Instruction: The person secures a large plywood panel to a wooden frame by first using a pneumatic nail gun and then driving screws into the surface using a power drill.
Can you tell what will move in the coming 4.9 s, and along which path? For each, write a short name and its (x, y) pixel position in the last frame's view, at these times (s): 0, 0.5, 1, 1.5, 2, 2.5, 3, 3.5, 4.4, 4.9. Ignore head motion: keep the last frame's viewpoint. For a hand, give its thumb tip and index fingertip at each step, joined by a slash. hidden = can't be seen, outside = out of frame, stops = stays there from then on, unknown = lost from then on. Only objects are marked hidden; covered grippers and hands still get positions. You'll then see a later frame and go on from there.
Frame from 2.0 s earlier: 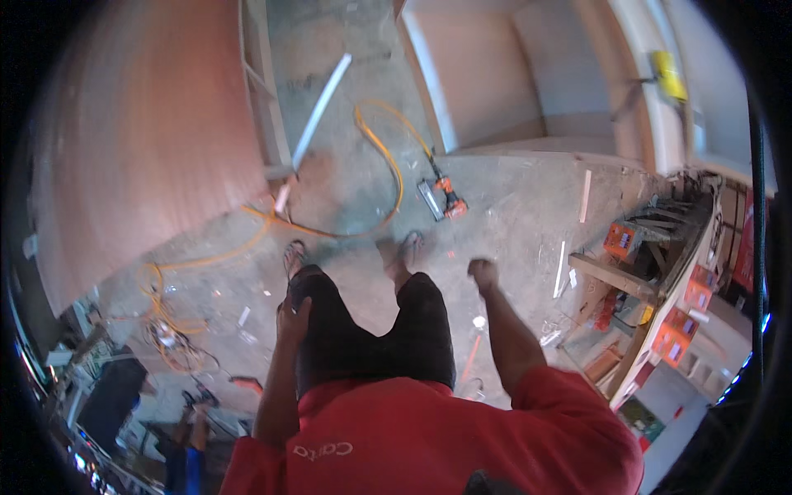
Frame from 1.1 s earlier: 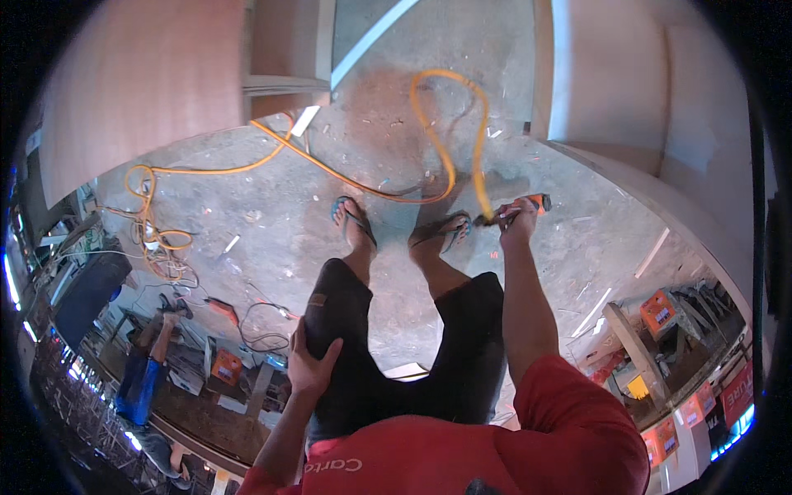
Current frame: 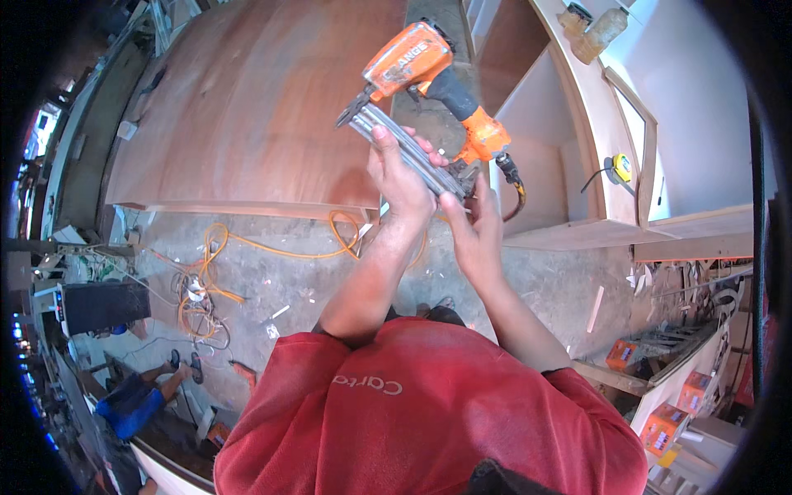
orange pneumatic nail gun: (427, 99) (406, 116) (409, 132) (399, 176) (262, 232) (116, 266) (94, 309) (85, 266) (70, 197) (76, 165)
yellow-orange air hose: (520, 200) (516, 223) (505, 228) (509, 233) (370, 281) (287, 221) (220, 265) (190, 244) (141, 210) (130, 192)
left hand: (371, 130)/(407, 131) (356, 150)/(386, 147) (361, 154)/(391, 157) (364, 197)/(393, 200) (245, 265)/(265, 256) (116, 301)/(126, 289) (93, 333)/(97, 321) (78, 283)/(84, 276) (62, 211)/(66, 206) (68, 176)/(72, 172)
right hand: (445, 202)/(473, 173) (443, 231)/(460, 195) (448, 258)/(457, 230) (403, 280)/(391, 239) (273, 262)/(263, 241) (257, 259)/(278, 287) (252, 219)/(265, 230) (180, 235)/(188, 243) (134, 263)/(138, 271) (113, 241)/(116, 247)

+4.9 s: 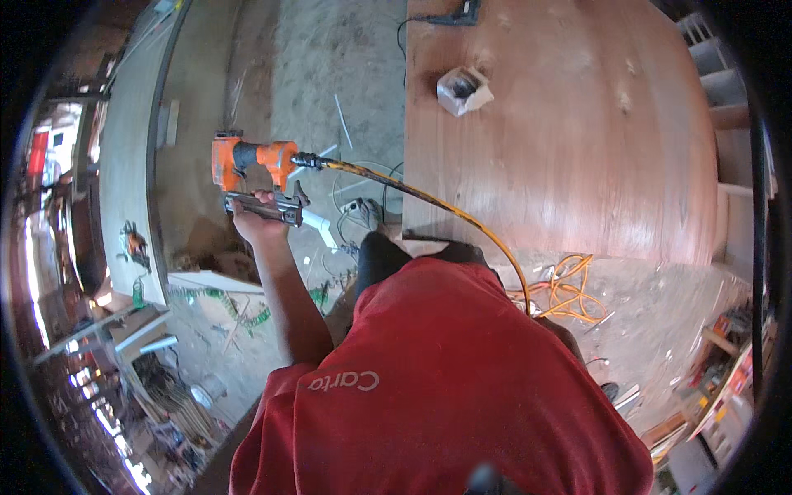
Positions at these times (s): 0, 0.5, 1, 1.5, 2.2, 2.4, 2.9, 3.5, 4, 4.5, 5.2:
orange pneumatic nail gun: (250, 167) (255, 112) (260, 102) outside (387, 1) (352, 26) (363, 29) (385, 27) stops
yellow-orange air hose: (470, 220) (468, 243) (406, 262) (311, 37) (361, 19) (344, 39) (348, 51) (366, 47) (369, 44) (370, 40) (370, 59)
left hand: (231, 204)/(251, 191) (226, 130)/(243, 132) (232, 113)/(245, 120) (281, 6)/(290, 15) outside outside (397, 5)/(416, 2) (402, 2)/(416, 2) stops
right hand: (514, 325)/(513, 329) (477, 336)/(478, 340) (480, 270)/(487, 268) outside outside/(384, 3) (355, 20)/(351, 27) (368, 24)/(363, 28) (387, 22)/(380, 26) (387, 21)/(381, 26) (389, 17)/(381, 23) (385, 21)/(388, 29)

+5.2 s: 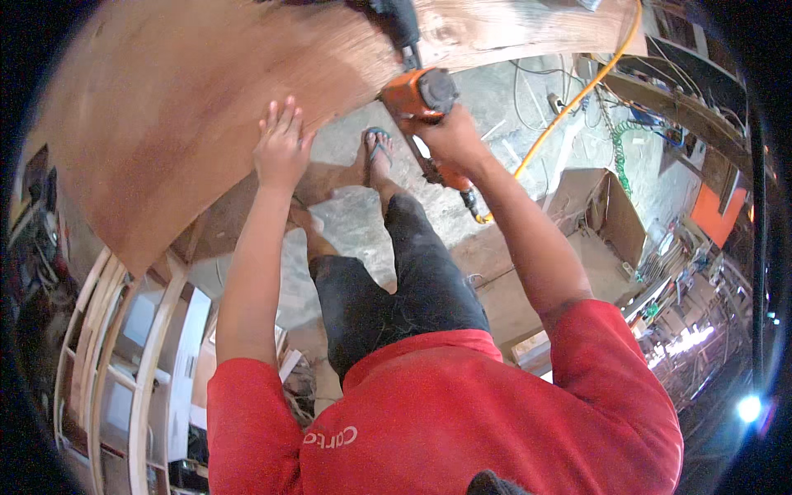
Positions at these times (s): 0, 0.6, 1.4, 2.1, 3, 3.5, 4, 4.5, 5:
orange pneumatic nail gun: (420, 111) (485, 100) (472, 94) (509, 96) (535, 86) (520, 76) (494, 183) (504, 152) (394, 160)
yellow-orange air hose: (569, 108) (568, 113) (566, 113) (586, 88) (597, 85) (588, 98) (584, 176) (578, 137) (521, 110)
left hand: (309, 134)/(298, 109) (301, 137)/(291, 112) (302, 134)/(291, 109) (230, 183)/(199, 165) (224, 187)/(197, 170) (224, 187)/(196, 168) (214, 195)/(190, 174) (214, 196)/(195, 173) (227, 187)/(205, 173)
right hand: (409, 127)/(416, 114) (467, 100)/(477, 117) (453, 100)/(463, 105) (494, 94)/(503, 106) (520, 85)/(528, 96) (506, 83)/(513, 89) (488, 196)/(498, 197) (494, 160)/(499, 166) (378, 183)/(385, 160)

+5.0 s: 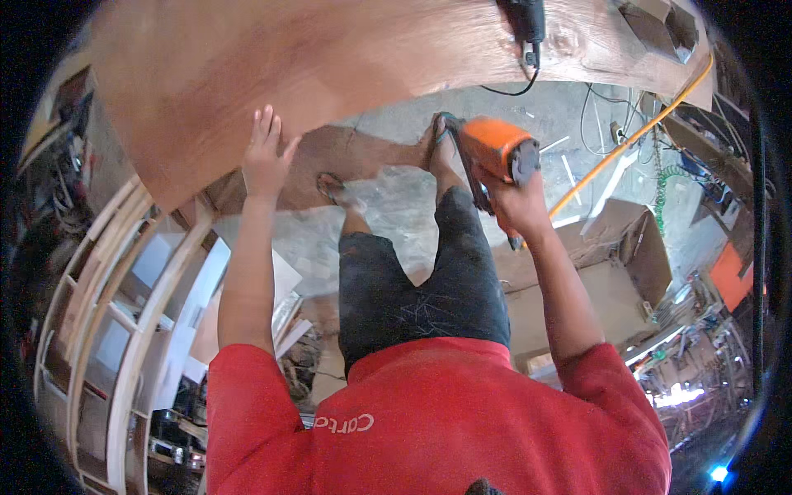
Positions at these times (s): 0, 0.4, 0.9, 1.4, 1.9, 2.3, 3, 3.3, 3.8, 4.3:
orange pneumatic nail gun: (497, 155) (446, 128) (446, 117) (406, 123) (396, 124) (369, 128) (335, 133) (294, 154) (291, 150) (314, 158)
yellow-orange air hose: (625, 145) (603, 136) (604, 131) (589, 130) (585, 130) (565, 124) (543, 122) (489, 136) (476, 128) (540, 119)
left hand: (298, 139)/(277, 118) (280, 142)/(263, 124) (276, 144)/(262, 124) (277, 143)/(264, 125) (280, 141)/(265, 122) (281, 141)/(266, 123) (284, 140)/(266, 121) (255, 153)/(226, 141) (250, 161)/(223, 149) (239, 167)/(209, 157)
right hand: (478, 173)/(486, 152) (445, 139)/(455, 126) (446, 132)/(455, 113) (415, 136)/(427, 119) (409, 144)/(418, 126) (389, 143)/(395, 122) (365, 145)/(370, 127) (327, 158)/(335, 138) (322, 156)/(330, 133) (355, 171)/(367, 152)

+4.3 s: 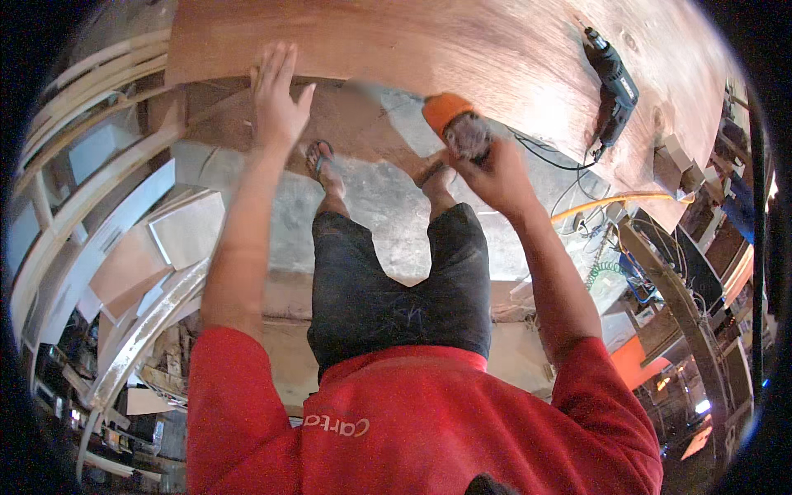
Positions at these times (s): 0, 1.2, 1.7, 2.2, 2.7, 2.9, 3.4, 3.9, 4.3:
orange pneumatic nail gun: (455, 126) (594, 311) (681, 338) (722, 292) (685, 194) (677, 188) (703, 218) hidden hidden
yellow-orange air hose: (609, 200) (642, 298) (708, 345) (719, 312) (685, 246) (682, 232) (653, 239) stops
left hand: (311, 80)/(298, 45) (577, 292)/(570, 283) (632, 272)/(624, 271) (565, 217)/(551, 222) (568, 315)/(566, 320) (571, 314)/(568, 320) (557, 298)/(551, 300) (575, 210)/(568, 205) (622, 200)/(618, 195)
right hand: (454, 159)/(465, 149) (591, 338)/(607, 325) (686, 362)/(691, 363) (725, 305)/(725, 306) (699, 223)/(698, 226) (697, 220)/(696, 222) (686, 214)/(684, 209) (654, 156)/(652, 154) (649, 159)/(646, 159)

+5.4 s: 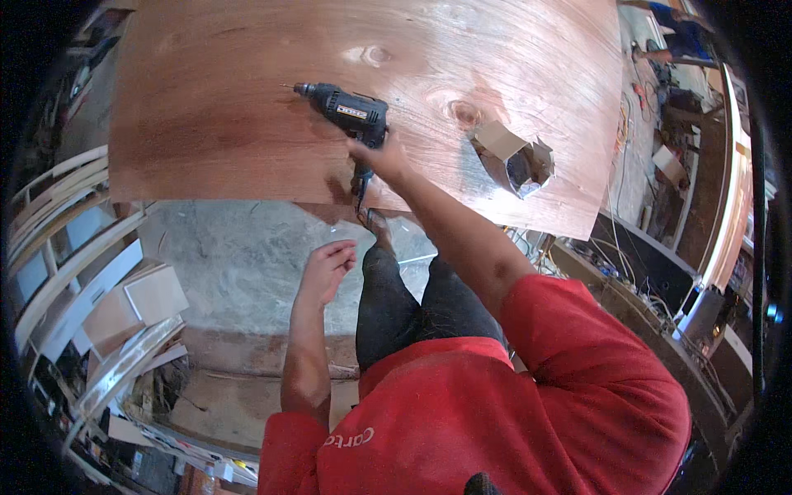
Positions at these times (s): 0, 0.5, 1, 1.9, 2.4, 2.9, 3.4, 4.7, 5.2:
black corded power drill: (354, 115) (377, 105) (628, 195) (577, 182) (567, 174) (537, 144) (527, 149) (551, 164) (606, 192)
small cardboard screw box: (516, 162) (516, 162) (523, 166) (516, 193) (516, 193) (516, 193) (516, 193) (516, 193) (509, 186)
left hand: (348, 249)/(353, 242) (303, 210)/(308, 206) (504, 130)/(502, 133) (480, 140)/(486, 143) (482, 140)/(489, 141) (475, 133)/(478, 129) (471, 141)/(476, 137) (509, 218)/(507, 210) (523, 206)/(521, 209)
right hand: (353, 144)/(378, 131) (384, 109)/(379, 120) (634, 221)/(627, 215) (581, 214)/(594, 185) (578, 210)/(590, 167) (558, 169)/(557, 130) (554, 175)/(547, 138) (576, 189)/(574, 154) (610, 220)/(617, 195)

